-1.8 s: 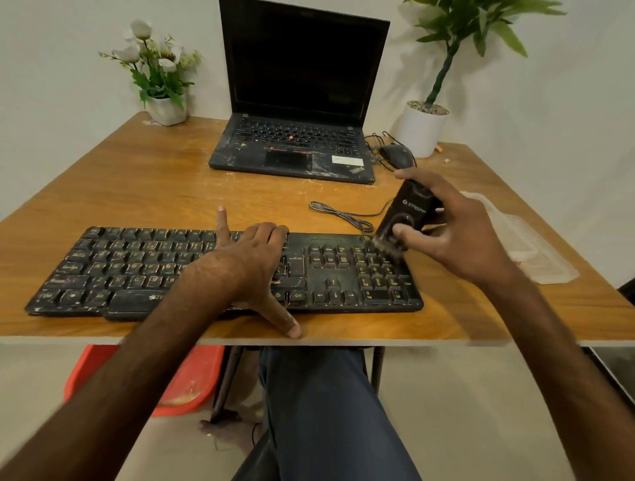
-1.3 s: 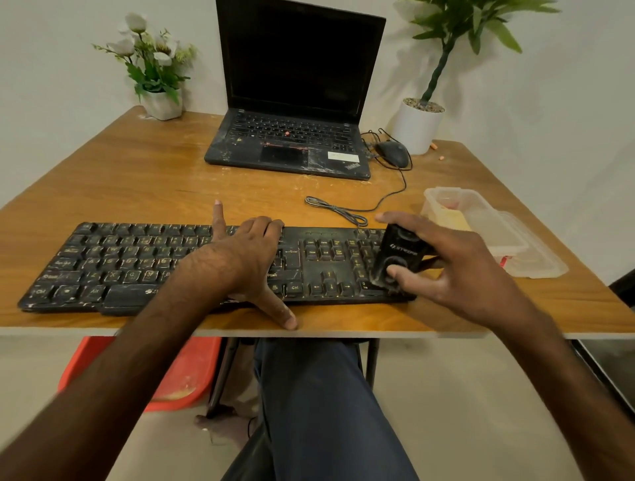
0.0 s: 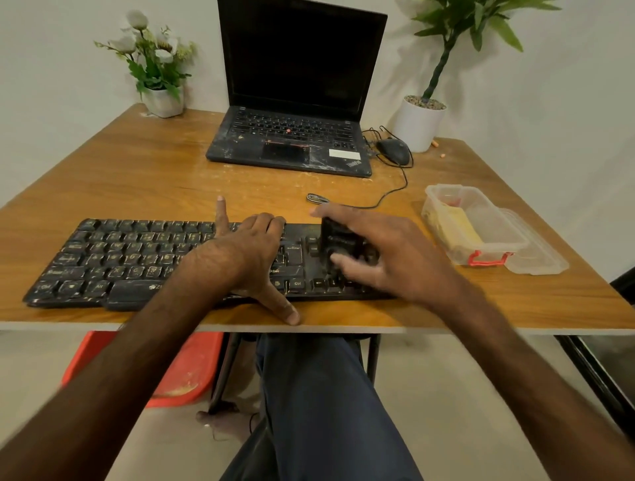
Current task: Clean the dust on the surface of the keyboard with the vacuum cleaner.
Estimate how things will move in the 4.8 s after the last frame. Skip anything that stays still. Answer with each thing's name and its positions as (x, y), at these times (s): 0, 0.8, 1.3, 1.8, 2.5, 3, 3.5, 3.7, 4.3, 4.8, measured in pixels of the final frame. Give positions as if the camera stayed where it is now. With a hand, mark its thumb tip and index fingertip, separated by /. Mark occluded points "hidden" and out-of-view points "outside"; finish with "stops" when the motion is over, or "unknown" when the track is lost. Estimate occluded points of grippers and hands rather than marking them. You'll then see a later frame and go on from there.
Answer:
black handheld keyboard cleaner with brush: (342, 248) (365, 196) (356, 211) (319, 248) (341, 256) (345, 262) (339, 247) (333, 241) (325, 237) (318, 251)
black full-size keyboard: (226, 262) (243, 254) stops
left hand: (294, 319)/(279, 216) (320, 298)/(294, 203) (311, 278)/(284, 229) (302, 281)/(279, 240) (301, 278)/(275, 236) (303, 281)/(275, 233) stops
right hand: (333, 255)/(320, 202) (360, 197)/(378, 154) (352, 207)/(368, 178) (316, 267)/(308, 208) (338, 279)/(324, 229) (344, 283)/(328, 235) (333, 268)/(327, 212) (330, 259)/(322, 205) (320, 256)/(308, 203) (315, 269)/(312, 214)

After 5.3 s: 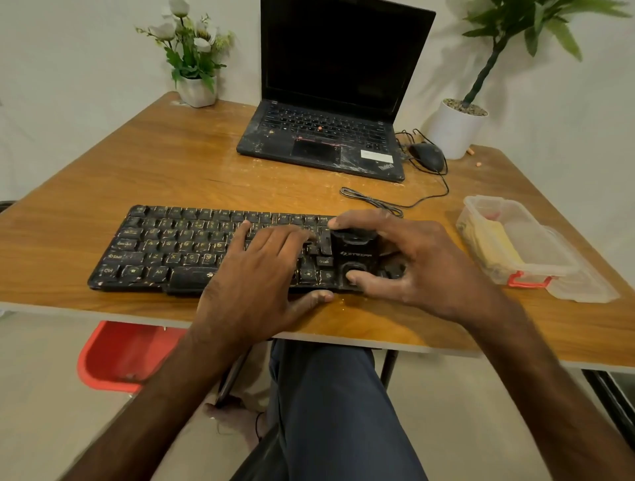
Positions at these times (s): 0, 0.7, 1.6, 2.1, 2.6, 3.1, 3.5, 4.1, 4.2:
black handheld keyboard cleaner with brush: (354, 257) (380, 220) (349, 237) (354, 265) (339, 260) (335, 264) (339, 259) (337, 231) (359, 234)
right hand: (348, 272)/(335, 215) (374, 221)/(399, 175) (340, 261)/(353, 205) (349, 289)/(356, 237) (329, 285)/(337, 233) (329, 294)/(333, 246) (332, 281)/(343, 230) (331, 255)/(339, 199) (352, 255)/(360, 200)

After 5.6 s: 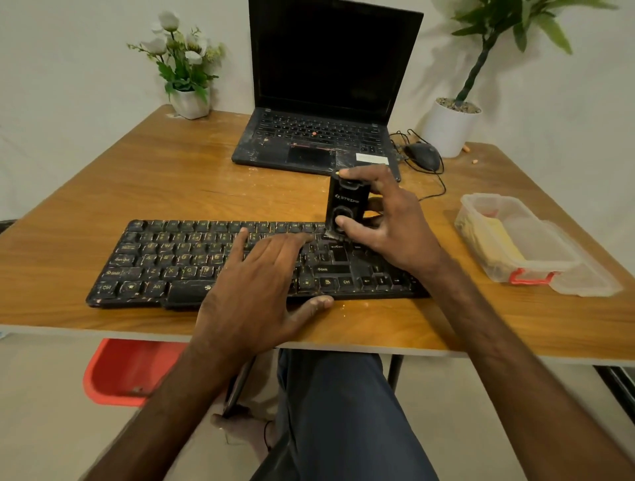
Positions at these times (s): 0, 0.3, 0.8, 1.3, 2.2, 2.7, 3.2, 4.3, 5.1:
black handheld keyboard cleaner with brush: (346, 206) (356, 235) (339, 214) (347, 205) (350, 232) (347, 271) (365, 253) (350, 261) (329, 247)
left hand: (334, 296)/(304, 238) (333, 296)/(304, 238) (334, 295)/(304, 240) (333, 295)/(303, 241) (334, 296)/(305, 244) (332, 298)/(304, 246) (333, 295)/(303, 243) (335, 303)/(297, 228) (336, 313)/(295, 222)
right hand: (339, 219)/(348, 171) (350, 252)/(361, 200) (332, 232)/(340, 181) (340, 219)/(348, 173) (341, 252)/(352, 200) (342, 294)/(354, 239) (353, 274)/(371, 221) (341, 282)/(351, 229) (323, 268)/(327, 220)

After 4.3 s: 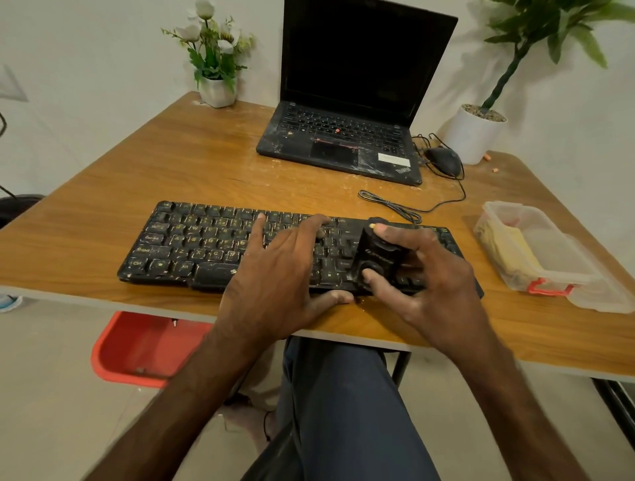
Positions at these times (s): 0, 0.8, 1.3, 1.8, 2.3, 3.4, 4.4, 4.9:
black handheld keyboard cleaner with brush: (377, 255) (358, 240) (340, 266) (382, 248) (403, 224) (354, 213) (340, 214) (362, 213)
left hand: (356, 295)/(322, 220) (357, 306)/(321, 214) (353, 304)/(322, 215) (359, 312)/(324, 214) (361, 308)/(323, 215) (358, 290)/(313, 209) stops
right hand: (366, 275)/(382, 223) (349, 260)/(359, 212) (335, 282)/(342, 233) (369, 266)/(393, 221) (406, 216)/(423, 197) (341, 227)/(357, 175) (333, 230)/(345, 188) (353, 230)/(369, 179)

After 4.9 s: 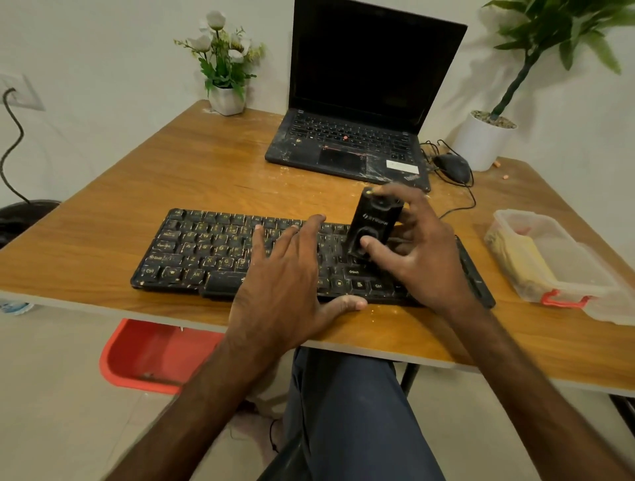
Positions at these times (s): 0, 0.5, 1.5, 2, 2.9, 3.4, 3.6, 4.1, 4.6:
black handheld keyboard cleaner with brush: (373, 223) (353, 256) (361, 241) (373, 220) (397, 212) (387, 217) (372, 214) (369, 204) (378, 212)
right hand: (364, 240)/(380, 190) (349, 273)/(360, 223) (356, 257)/(370, 201) (364, 234)/(381, 186) (396, 213)/(416, 178) (372, 232)/(403, 180) (358, 231)/(383, 178) (358, 219)/(370, 167) (366, 231)/(383, 178)

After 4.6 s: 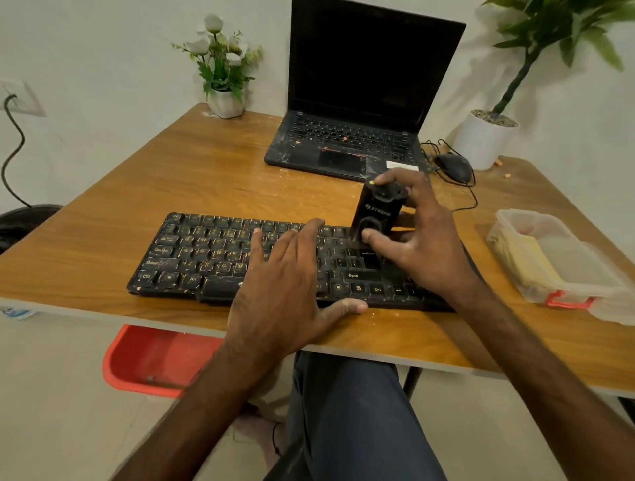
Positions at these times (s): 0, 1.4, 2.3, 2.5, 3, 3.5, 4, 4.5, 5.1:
black handheld keyboard cleaner with brush: (377, 213) (382, 211) (370, 209) (363, 235) (377, 236) (385, 257) (410, 250) (368, 261) (368, 238)
right hand: (366, 232)/(383, 178) (372, 216)/(378, 204) (360, 224)/(371, 191) (354, 256)/(361, 213) (368, 255)/(375, 214) (375, 277)/(379, 235) (398, 272)/(403, 230) (368, 276)/(370, 237) (360, 255)/(368, 221)

